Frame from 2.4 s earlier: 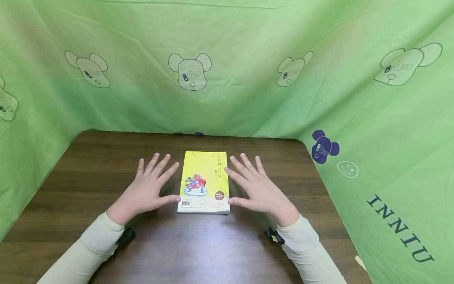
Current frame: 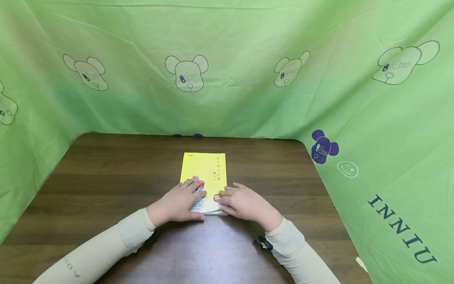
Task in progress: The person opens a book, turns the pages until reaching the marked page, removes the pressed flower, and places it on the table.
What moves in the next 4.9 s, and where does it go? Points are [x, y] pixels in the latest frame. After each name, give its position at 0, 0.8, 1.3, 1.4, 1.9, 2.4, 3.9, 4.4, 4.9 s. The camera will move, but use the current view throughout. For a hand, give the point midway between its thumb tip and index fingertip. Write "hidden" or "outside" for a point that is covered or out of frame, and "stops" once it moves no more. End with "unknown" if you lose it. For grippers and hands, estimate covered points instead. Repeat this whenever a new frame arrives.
yellow paperback book: [204, 183] [204, 182] [204, 183] [204, 182] [201, 182] [191, 182] [184, 182] stops
left hand: [218, 204] [217, 201] [215, 195] [215, 191] [206, 179] [189, 185] [195, 198] [194, 197] [194, 185]
right hand: [230, 204] [234, 191] [238, 194] [235, 198] [229, 208] unknown

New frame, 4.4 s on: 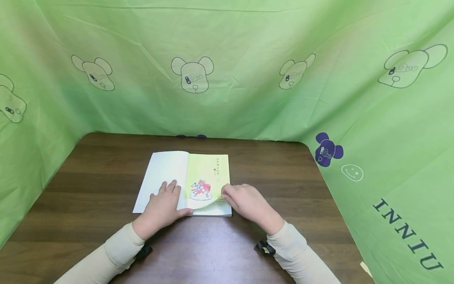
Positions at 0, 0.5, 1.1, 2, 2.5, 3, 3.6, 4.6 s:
left hand: [198, 198] [198, 186] [194, 185] [193, 193] [190, 197] [199, 200] [201, 205] [196, 185]
right hand: [235, 195] [238, 183] [232, 204] [233, 209] [235, 210] [242, 211] [238, 198] [235, 193]

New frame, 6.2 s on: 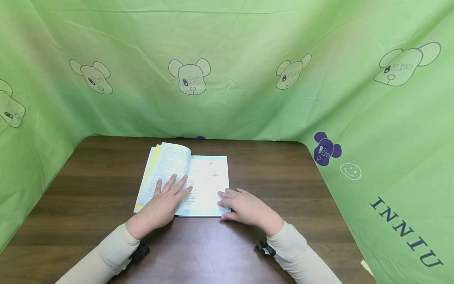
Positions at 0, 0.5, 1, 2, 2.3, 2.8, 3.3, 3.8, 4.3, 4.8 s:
left hand: [193, 195] [194, 199] [198, 200] [194, 186] [190, 182] [194, 191] [190, 198] [192, 203] [195, 203] [201, 208]
right hand: [233, 212] [231, 212] [236, 206] [233, 184] [231, 193] [230, 207] [231, 209] [231, 208] [236, 210] [236, 198]

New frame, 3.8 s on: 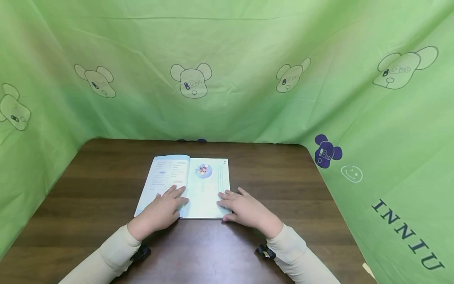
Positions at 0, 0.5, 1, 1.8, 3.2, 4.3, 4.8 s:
left hand: [193, 205] [197, 205] [202, 210] [199, 192] [196, 194] [193, 201] [200, 204]
right hand: [232, 211] [237, 212] [237, 201] [236, 189] [234, 211] [237, 213] [238, 204]

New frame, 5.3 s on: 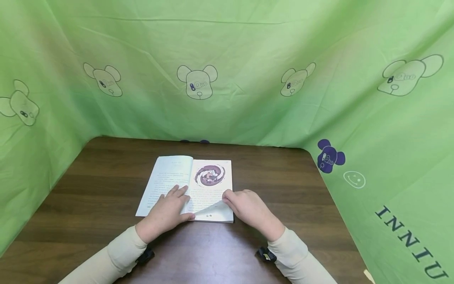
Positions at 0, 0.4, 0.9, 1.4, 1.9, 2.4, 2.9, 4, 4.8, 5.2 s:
left hand: [204, 209] [203, 201] [199, 188] [196, 188] [197, 189] [198, 198] [194, 201] [204, 210] [198, 188] [196, 188]
right hand: [236, 199] [237, 193] [236, 195] [233, 217] [234, 217] [234, 216] [235, 216] [237, 202] [234, 199] [233, 214]

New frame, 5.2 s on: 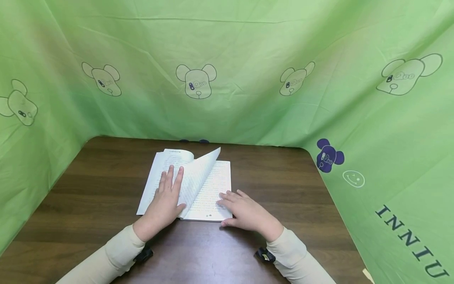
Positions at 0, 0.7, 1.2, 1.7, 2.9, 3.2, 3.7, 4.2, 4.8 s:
left hand: [195, 187] [196, 190] [197, 195] [195, 200] [199, 203] [203, 205] [204, 202] [203, 191] [198, 189]

